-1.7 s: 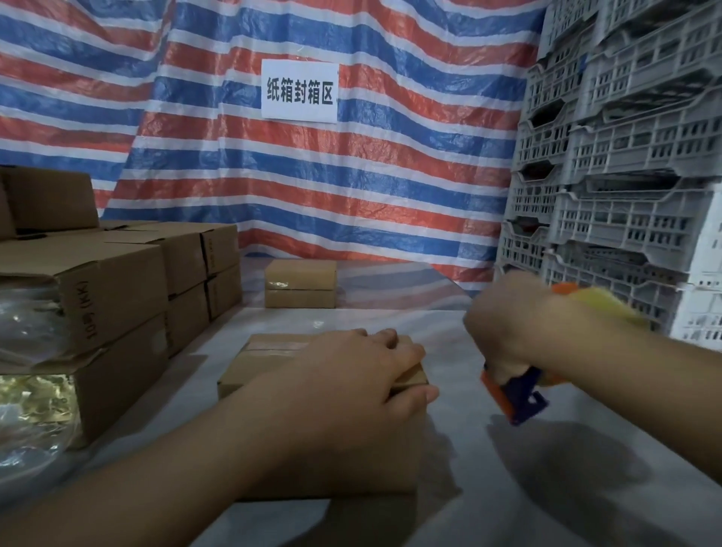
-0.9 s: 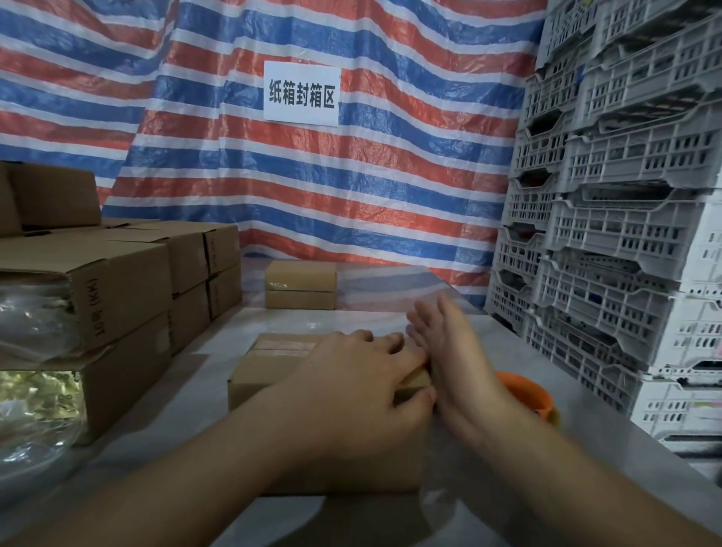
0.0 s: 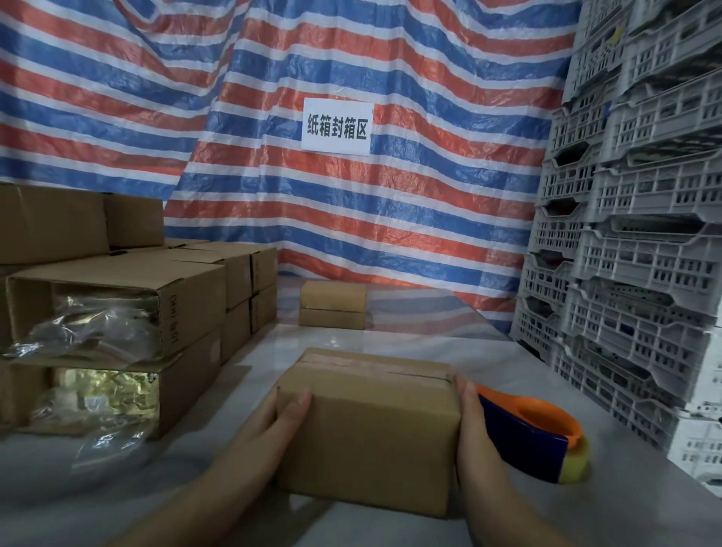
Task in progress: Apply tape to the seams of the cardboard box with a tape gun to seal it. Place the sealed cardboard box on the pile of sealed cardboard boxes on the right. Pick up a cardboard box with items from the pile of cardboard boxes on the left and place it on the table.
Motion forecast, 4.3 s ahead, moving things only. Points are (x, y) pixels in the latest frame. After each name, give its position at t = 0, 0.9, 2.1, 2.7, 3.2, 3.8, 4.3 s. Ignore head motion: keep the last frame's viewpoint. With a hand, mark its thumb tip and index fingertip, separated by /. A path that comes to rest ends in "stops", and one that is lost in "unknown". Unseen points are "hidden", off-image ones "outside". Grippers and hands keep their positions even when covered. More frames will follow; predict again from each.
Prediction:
small cardboard box: (370, 431) (404, 291) (397, 309) (388, 302) stops
small cardboard box: (51, 223) (51, 223) (51, 223) (51, 223) (51, 223) (14, 230) (21, 219)
left hand: (307, 396)/(313, 380) (380, 262)/(375, 275) (379, 302)/(367, 287) (388, 289)/(379, 278) (276, 238)/(271, 267) outside (39, 194)/(47, 187)
right hand: (461, 365)/(435, 385) (419, 262)/(428, 280) (402, 296)/(422, 301) (400, 272)/(409, 276) (326, 220)/(322, 246) (154, 218)/(190, 211) (99, 226)/(126, 195)

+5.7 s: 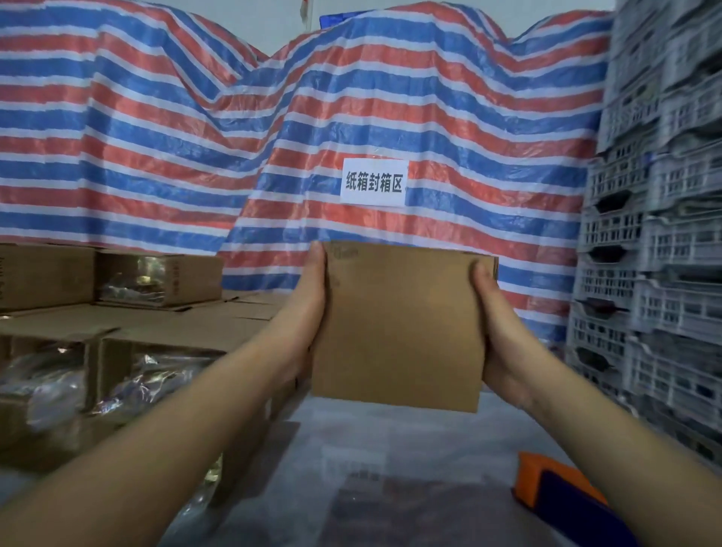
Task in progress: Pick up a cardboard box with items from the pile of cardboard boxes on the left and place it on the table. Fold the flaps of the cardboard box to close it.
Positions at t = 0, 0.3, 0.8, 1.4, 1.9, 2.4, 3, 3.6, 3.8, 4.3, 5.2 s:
small cardboard box: (403, 327) (412, 450) (427, 470) (438, 476) (433, 472) (434, 472) (435, 477) (431, 473) (431, 476) (434, 479) (438, 486)
left hand: (323, 236)/(375, 274) (324, 365)/(362, 389) (333, 399)/(364, 419) (373, 429)/(365, 382) (383, 429)/(398, 419) (380, 439)/(394, 413) (385, 438)/(398, 417) (387, 406)/(390, 383) (387, 417)/(380, 370) (396, 420)/(403, 349) (464, 455)/(462, 409)
right hand: (475, 264)/(427, 281) (497, 403)/(454, 405) (503, 433)/(476, 427) (529, 428)/(510, 398) (508, 431)/(491, 394) (498, 439)/(517, 388) (493, 437)/(471, 422) (491, 416)/(480, 406) (483, 421)/(499, 385) (481, 430)/(474, 361) (524, 405)/(528, 415)

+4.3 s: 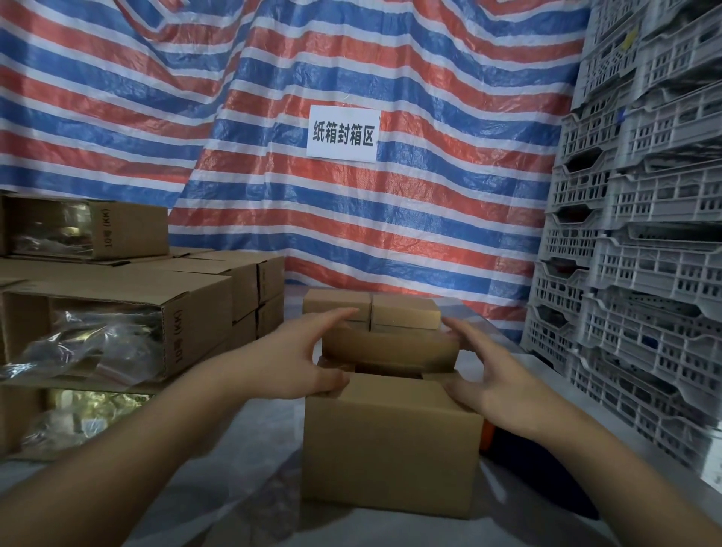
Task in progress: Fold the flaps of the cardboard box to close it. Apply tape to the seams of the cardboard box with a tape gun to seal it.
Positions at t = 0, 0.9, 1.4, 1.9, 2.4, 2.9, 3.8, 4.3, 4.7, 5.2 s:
orange and blue tape gun: (539, 468) (539, 468) (538, 454) (496, 304) (386, 316) (386, 322) (399, 344) (393, 344) (399, 347) (407, 346)
small cardboard box: (390, 429) (395, 436) (391, 438) (392, 440) stops
left hand: (350, 372)/(361, 299) (418, 403)/(419, 359) (415, 403)/(416, 361) (399, 350)/(407, 351) (344, 287)/(377, 322) (360, 300)/(371, 305) (296, 352)/(303, 365) (302, 371)/(308, 393) (320, 385)/(317, 421) (347, 371)/(357, 362)
right hand: (438, 379)/(434, 310) (482, 353)/(486, 363) (497, 435)/(522, 440) (495, 259)/(495, 300) (414, 272)/(416, 309) (409, 272)/(408, 309) (382, 312)/(410, 338) (368, 320)/(395, 334) stops

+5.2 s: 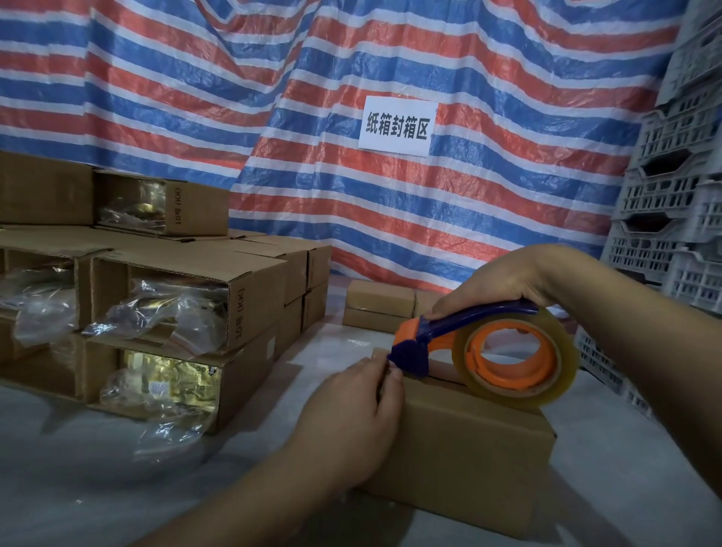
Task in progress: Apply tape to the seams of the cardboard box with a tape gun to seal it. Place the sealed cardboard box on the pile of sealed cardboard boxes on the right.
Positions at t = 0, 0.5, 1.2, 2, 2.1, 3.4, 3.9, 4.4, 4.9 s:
orange and blue tape gun: (491, 347) (585, 363) (662, 398) outside outside (683, 501) stops
small cardboard box: (453, 445) (464, 449) (467, 445) (454, 440) (454, 442) (456, 444) (465, 449) (533, 285) (543, 353)
left hand: (404, 366)/(413, 358) (411, 369)/(404, 344) (515, 429)/(482, 365) (583, 453)/(560, 385) (583, 452)/(562, 393) (569, 445)/(556, 346) (412, 417)/(402, 371) (472, 234)/(462, 248) (522, 336)/(507, 316)
right hand: (425, 317)/(454, 333) (516, 333)/(517, 342) (578, 355)/(603, 386) (637, 388)/(683, 425) (621, 401)/(678, 425) (550, 369)/(506, 370) (510, 434)/(536, 382) (584, 242)/(581, 266) (565, 321)/(559, 336)

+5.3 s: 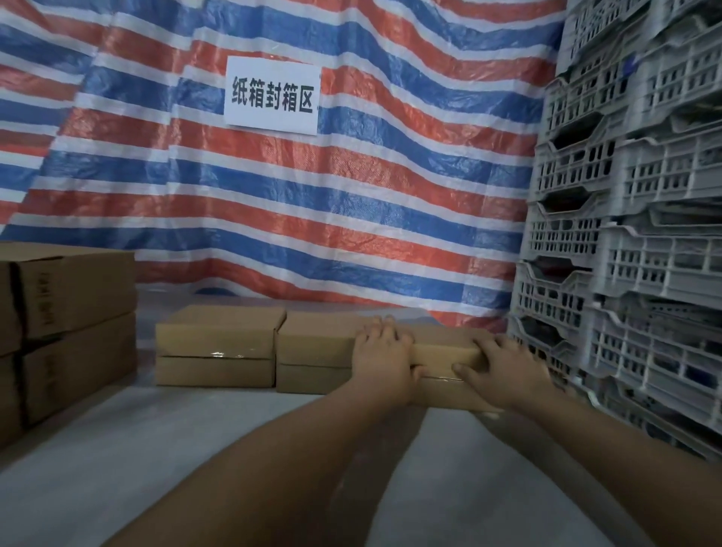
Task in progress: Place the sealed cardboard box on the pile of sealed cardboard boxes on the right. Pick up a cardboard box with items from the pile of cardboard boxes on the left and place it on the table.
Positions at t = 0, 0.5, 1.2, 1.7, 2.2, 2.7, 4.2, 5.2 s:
small cardboard box: (453, 368) (437, 359) hidden hidden hidden hidden hidden hidden
left hand: (422, 364)/(406, 331) (395, 348)/(390, 307) unknown

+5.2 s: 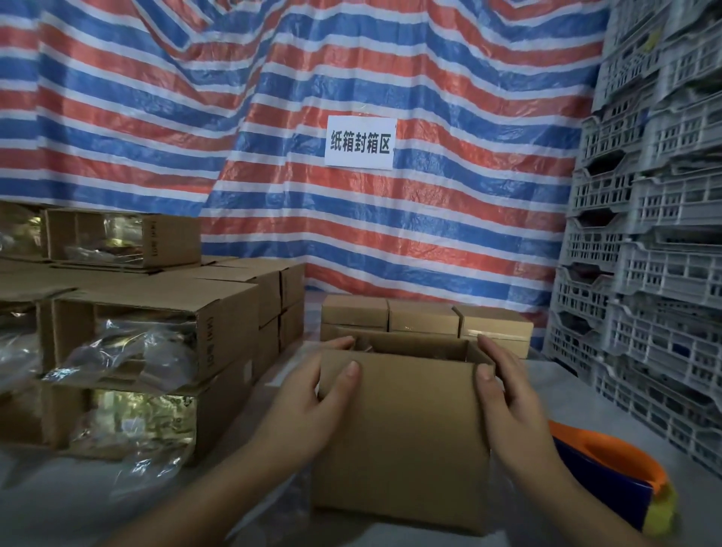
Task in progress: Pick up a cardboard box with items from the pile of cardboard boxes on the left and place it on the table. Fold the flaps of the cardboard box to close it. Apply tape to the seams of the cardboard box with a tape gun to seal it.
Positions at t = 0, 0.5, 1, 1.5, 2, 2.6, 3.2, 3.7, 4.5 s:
orange and blue tape gun: (609, 476) (609, 476) (609, 476) (609, 476) (609, 476) (609, 476) (541, 449) (497, 317) (437, 332)
small cardboard box: (403, 432) (401, 432) (398, 436) (398, 439) (399, 446) stops
left hand: (354, 366)/(357, 337) (344, 383)/(357, 377) (332, 369)/(357, 375) (340, 378)/(334, 340) (341, 374)/(357, 349) (464, 416)/(447, 365) (447, 405)/(448, 371) (434, 376)/(442, 389) (370, 292)/(392, 319)
right hand: (479, 367)/(471, 332) (460, 411)/(442, 366) (475, 389)/(437, 381) (444, 393)/(467, 347) (454, 394)/(438, 375) (457, 391)/(435, 378) (522, 449)/(561, 449) (487, 273)/(487, 303) (414, 277)/(412, 310)

